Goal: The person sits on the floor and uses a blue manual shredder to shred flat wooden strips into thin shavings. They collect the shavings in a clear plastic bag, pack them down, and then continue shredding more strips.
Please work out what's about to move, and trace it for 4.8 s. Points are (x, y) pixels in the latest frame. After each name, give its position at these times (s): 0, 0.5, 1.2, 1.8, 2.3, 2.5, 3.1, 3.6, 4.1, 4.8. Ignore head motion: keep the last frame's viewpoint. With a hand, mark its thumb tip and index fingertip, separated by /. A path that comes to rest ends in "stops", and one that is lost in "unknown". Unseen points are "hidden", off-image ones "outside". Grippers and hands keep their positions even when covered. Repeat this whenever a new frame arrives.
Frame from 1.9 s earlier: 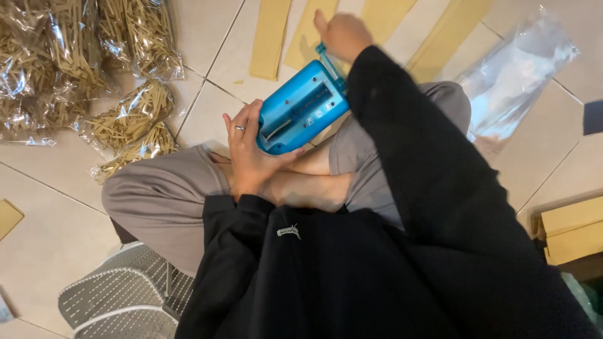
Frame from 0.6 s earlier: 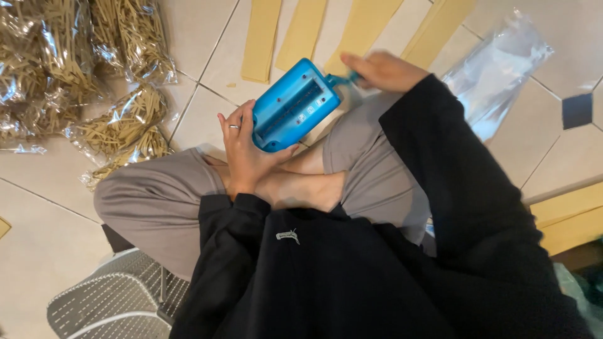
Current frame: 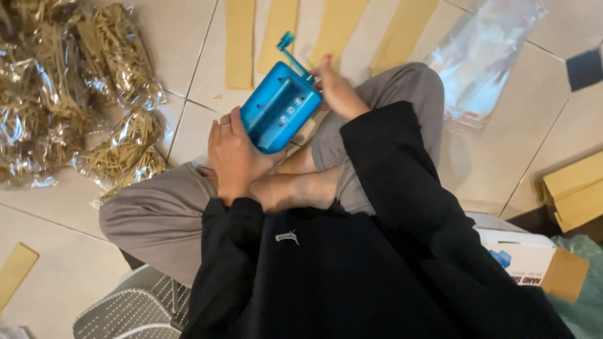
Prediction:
blue hand-crank shredder top: (280, 107) (269, 104) (262, 101) (185, 93) (194, 92) (195, 91) (200, 93) (206, 101) stops
clear plastic shredder bin: hidden (298, 125) (295, 107) (274, 122) stops
bunch of tan shavings: hidden (315, 110) (315, 110) (269, 124) (266, 125) (275, 121) stops
left hand: (287, 149)/(237, 107) (281, 147)/(230, 109) (282, 140)/(227, 103) (215, 126)/(179, 104) (219, 119)/(170, 108) (222, 115)/(170, 106) (225, 119)/(170, 107) (209, 120)/(169, 120) (212, 138)/(187, 133) (218, 136)/(196, 126)
right hand: (327, 56)/(307, 74) (315, 62)/(302, 80) (245, 152)/(242, 117) (278, 124)/(272, 117) (267, 127)/(274, 102) (278, 145)/(285, 65) (401, 145)/(409, 119) (444, 118)/(452, 102) (438, 100)/(450, 81) (444, 92)/(445, 92)

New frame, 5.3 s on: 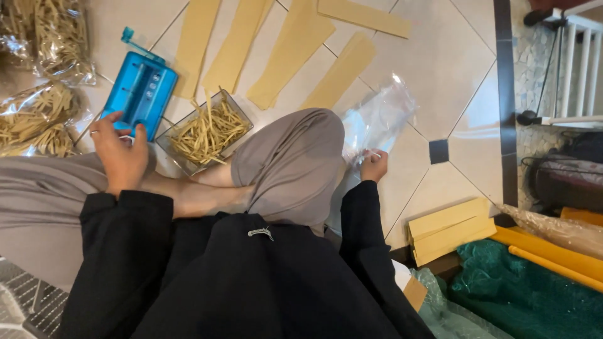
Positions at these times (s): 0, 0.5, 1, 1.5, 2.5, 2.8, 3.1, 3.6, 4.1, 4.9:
clear plastic shredder bin: (204, 133) (204, 133) (204, 133) (204, 133) (217, 142) (212, 140) stops
clear plastic bag: (382, 124) (442, 121) (204, 159) (85, 141) (63, 120) (59, 116) (61, 121) (114, 120) (138, 121) (154, 118)
bunch of tan shavings: (206, 132) (206, 132) (206, 132) (206, 132) (223, 140) (219, 138) (233, 139) (215, 138) (207, 137) (210, 137)
left hand: (137, 127)/(121, 114) (161, 123)/(143, 110) (176, 153)/(191, 134) (105, 128)/(106, 134) (56, 123)/(57, 114) (58, 120)/(59, 112) (76, 122)/(61, 108) (156, 135)/(145, 121) (170, 127)/(159, 115) (119, 122)/(91, 132)
right hand: (370, 156)/(373, 152) (410, 143)/(409, 137) (219, 165)/(219, 162) (218, 141)/(218, 129) (198, 167)/(193, 139) (195, 174)/(192, 148) (212, 157)/(204, 149) (208, 152)/(196, 141) (182, 131)/(182, 122) (194, 127)/(190, 120)

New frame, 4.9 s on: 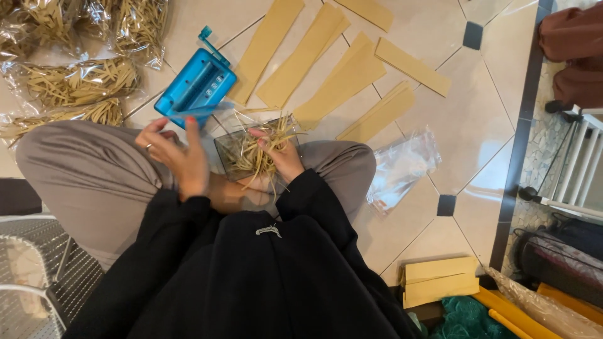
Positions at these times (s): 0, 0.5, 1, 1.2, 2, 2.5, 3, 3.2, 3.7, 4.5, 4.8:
clear plastic bag: (221, 121) (222, 126) (227, 128) (228, 127) (232, 127) (228, 129) (236, 127) (240, 124) (247, 121) (246, 115) (249, 112)
bunch of tan shavings: (264, 149) (268, 141) (267, 145) (257, 151) (263, 154) (259, 154) (256, 156) (254, 159) (256, 159) (261, 162) (262, 160)
left hand: (194, 119)/(165, 122) (256, 146)/(254, 144) (271, 165)/(257, 144) (244, 151)/(239, 142) (261, 171)/(262, 158) (258, 158)/(254, 153) (264, 161)/(249, 153) (245, 153)/(239, 154) (260, 157)/(253, 149) (254, 132)/(256, 138) (271, 141)/(260, 127)
right hand: (256, 138)/(251, 129) (248, 141)/(240, 137) (257, 158)/(253, 156) (248, 156)/(245, 144) (264, 146)/(254, 137) (240, 157)/(239, 147) (256, 147)/(250, 138) (247, 152)/(243, 143) (257, 148)/(251, 144) (266, 141)/(277, 142) (262, 139)/(274, 138)

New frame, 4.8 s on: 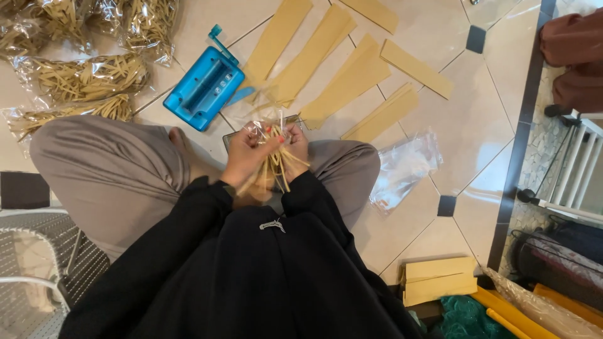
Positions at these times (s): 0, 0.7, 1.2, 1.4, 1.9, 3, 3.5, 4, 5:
clear plastic bag: (258, 108) (254, 111) (248, 107) (255, 108) (247, 107) (241, 102) (249, 105) (255, 107) (234, 99)
bunch of tan shavings: (269, 156) (265, 160) (260, 155) (266, 154) (267, 147) (261, 152) (267, 152) (271, 153) (270, 135)
left hand: (281, 137)/(269, 122) (273, 132)/(267, 132) (262, 126)/(259, 138) (272, 130)/(266, 138) (288, 150)/(266, 142) (269, 122)/(252, 111) (280, 128)/(269, 122) (287, 133)/(285, 134) (255, 121)/(252, 116)
right hand: (270, 136)/(281, 134) (271, 137)/(279, 128) (258, 147)/(265, 130) (269, 134)/(277, 123) (283, 136)/(281, 142) (272, 131)/(274, 126) (273, 149)/(272, 148) (289, 138)/(277, 135) (244, 167)/(242, 151)

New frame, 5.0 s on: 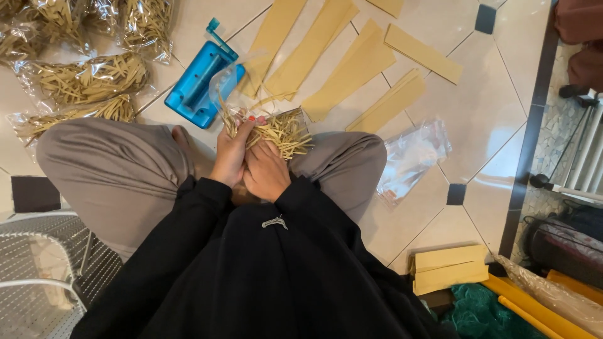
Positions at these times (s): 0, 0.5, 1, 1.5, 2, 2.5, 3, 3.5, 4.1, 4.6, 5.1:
clear plastic bag: (232, 98) (229, 88) (244, 76) (222, 87) (229, 85) (226, 79) (219, 77) (213, 70) (215, 75) (216, 73) (215, 78)
bunch of tan shavings: (270, 133) (256, 135) (265, 128) (250, 125) (247, 113) (236, 101) (233, 108) (231, 103) (231, 107) (230, 102) (229, 108)
left hand: (254, 119)/(251, 114) (248, 109)/(246, 97) (268, 117)/(273, 113) (239, 102)/(252, 96) (253, 113)/(260, 103) (254, 117)/(259, 113) (244, 122)/(246, 115) (236, 114)/(240, 108) (239, 117)/(241, 110) (239, 113)/(238, 109) (236, 117)/(234, 111)
right hand: (246, 166)/(243, 150) (258, 151)/(260, 118) (261, 150)/(256, 141) (261, 150)/(272, 116) (259, 153)/(250, 133) (253, 151)/(249, 144) (288, 88)/(283, 82) (294, 92)/(294, 88) (264, 140)/(256, 139) (281, 67)/(279, 60) (303, 65)/(306, 64)

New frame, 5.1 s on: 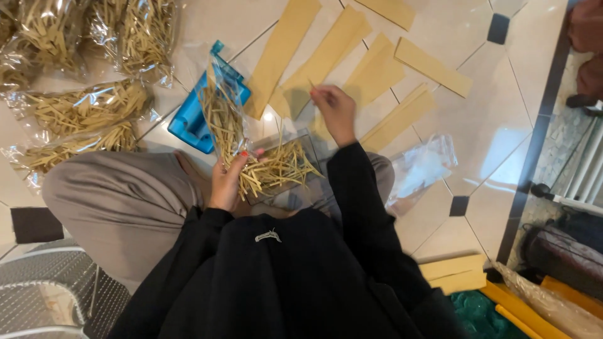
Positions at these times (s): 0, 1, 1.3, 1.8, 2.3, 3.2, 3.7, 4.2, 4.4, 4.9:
clear plastic bag: (221, 111) (221, 116) (215, 124) (230, 121) (247, 122) (243, 127) (249, 125) (261, 123) (262, 127) (249, 117)
bunch of tan shavings: (236, 141) (238, 140) (248, 154) (249, 143) (258, 141) (253, 143) (255, 137) (264, 131) (264, 135) (252, 124)
left hand: (244, 152)/(241, 142) (250, 158)/(247, 145) (249, 157)/(244, 146) (264, 151)/(242, 155) (276, 164)/(275, 156) (272, 162)/(273, 157) (277, 162)/(280, 156) (282, 165)/(283, 163) (287, 169)/(291, 169) (266, 146)/(264, 140)
right hand: (312, 93)/(315, 92) (252, 180)/(263, 154) (275, 181)/(282, 151) (270, 196)/(268, 186) (275, 189)/(268, 186) (284, 183)/(285, 180) (271, 191)/(270, 189) (273, 186)/(275, 196) (272, 185)/(271, 194) (271, 192)/(269, 190)

